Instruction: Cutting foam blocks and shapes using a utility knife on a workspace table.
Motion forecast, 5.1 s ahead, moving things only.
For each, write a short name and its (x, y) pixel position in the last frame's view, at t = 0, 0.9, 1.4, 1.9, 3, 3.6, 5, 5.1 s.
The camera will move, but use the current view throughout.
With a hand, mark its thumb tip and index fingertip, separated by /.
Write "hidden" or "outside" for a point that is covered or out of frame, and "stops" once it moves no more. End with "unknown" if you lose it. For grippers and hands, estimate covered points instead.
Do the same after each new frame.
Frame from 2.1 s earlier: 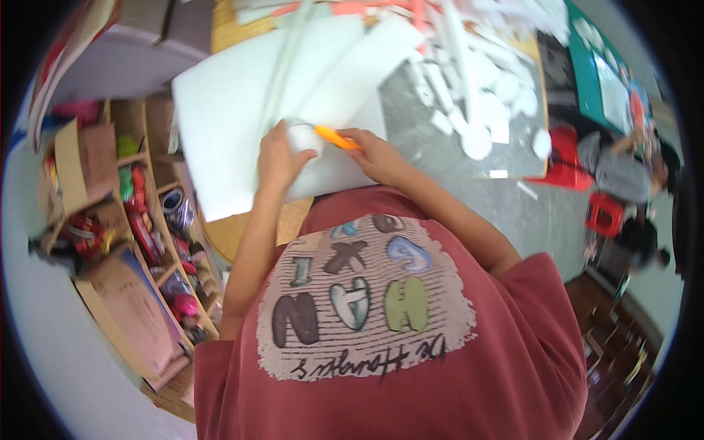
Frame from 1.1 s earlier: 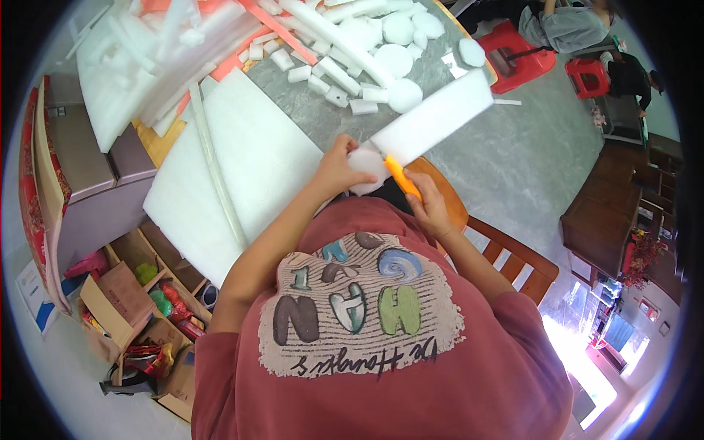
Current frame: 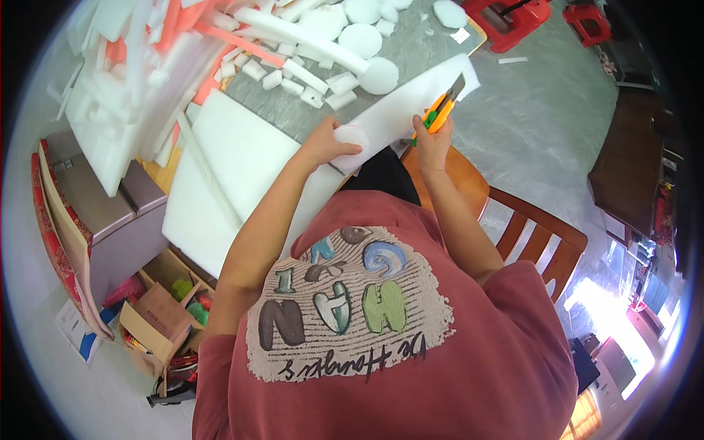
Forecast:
orange and green utility knife: (441, 110) (405, 78) (383, 120) (361, 113) (371, 116) (377, 128) (371, 128) (368, 127)
long white foam strip: (405, 108) (387, 81) (393, 75) stops
round white foam disc: (349, 145) (349, 134) (350, 133) (344, 139) (338, 137) stops
left hand: (359, 152)/(341, 128) (348, 142)/(332, 117) (342, 191)/(339, 177) (349, 172)/(348, 146) (356, 160)/(341, 135) (358, 160)/(348, 135) (361, 155)/(349, 140) (362, 155)/(349, 141)
right hand: (413, 119)/(426, 110) (388, 96)/(404, 87) (371, 140)/(378, 122) (359, 139)/(364, 115) (363, 143)/(366, 123) (406, 144)/(380, 118) (403, 151)/(374, 121) (402, 150)/(373, 120)

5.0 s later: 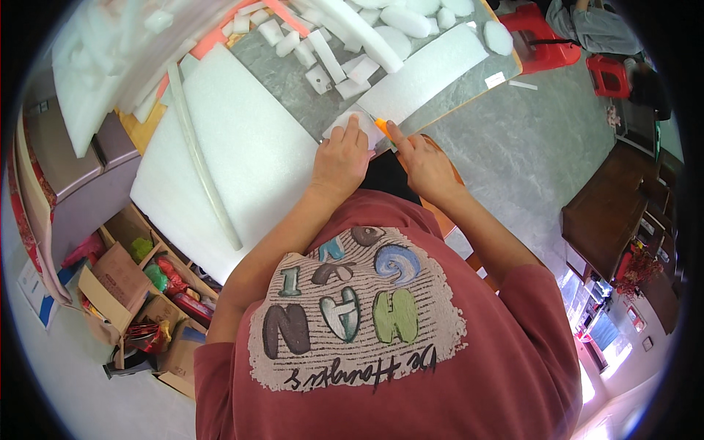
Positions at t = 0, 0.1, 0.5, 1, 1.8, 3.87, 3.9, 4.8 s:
orange and green utility knife: (385, 130) (383, 128) (377, 121) (374, 120) (409, 173) (300, 97) (299, 97) (314, 112)
round white foam disc: (355, 130) (355, 130) (355, 130) (355, 130) (356, 130) (231, 142) (229, 143) (237, 182)
small square white foam piece: hidden hidden hidden hidden (344, 124) (242, 122) (241, 123) (251, 144)
left hand: (368, 156)/(360, 138) (369, 156)/(360, 138) (369, 155)/(360, 137) (366, 150)/(357, 135) (367, 148)/(355, 130) (229, 138)/(221, 143) (229, 141)/(222, 145) (245, 200)/(222, 159)
right hand: (411, 161)/(392, 124) (411, 160)/(391, 123) (408, 157)/(383, 116) (403, 159)/(383, 118) (430, 205)/(414, 163) (277, 116)/(285, 108) (276, 118)/(284, 110) (297, 114)/(288, 109)

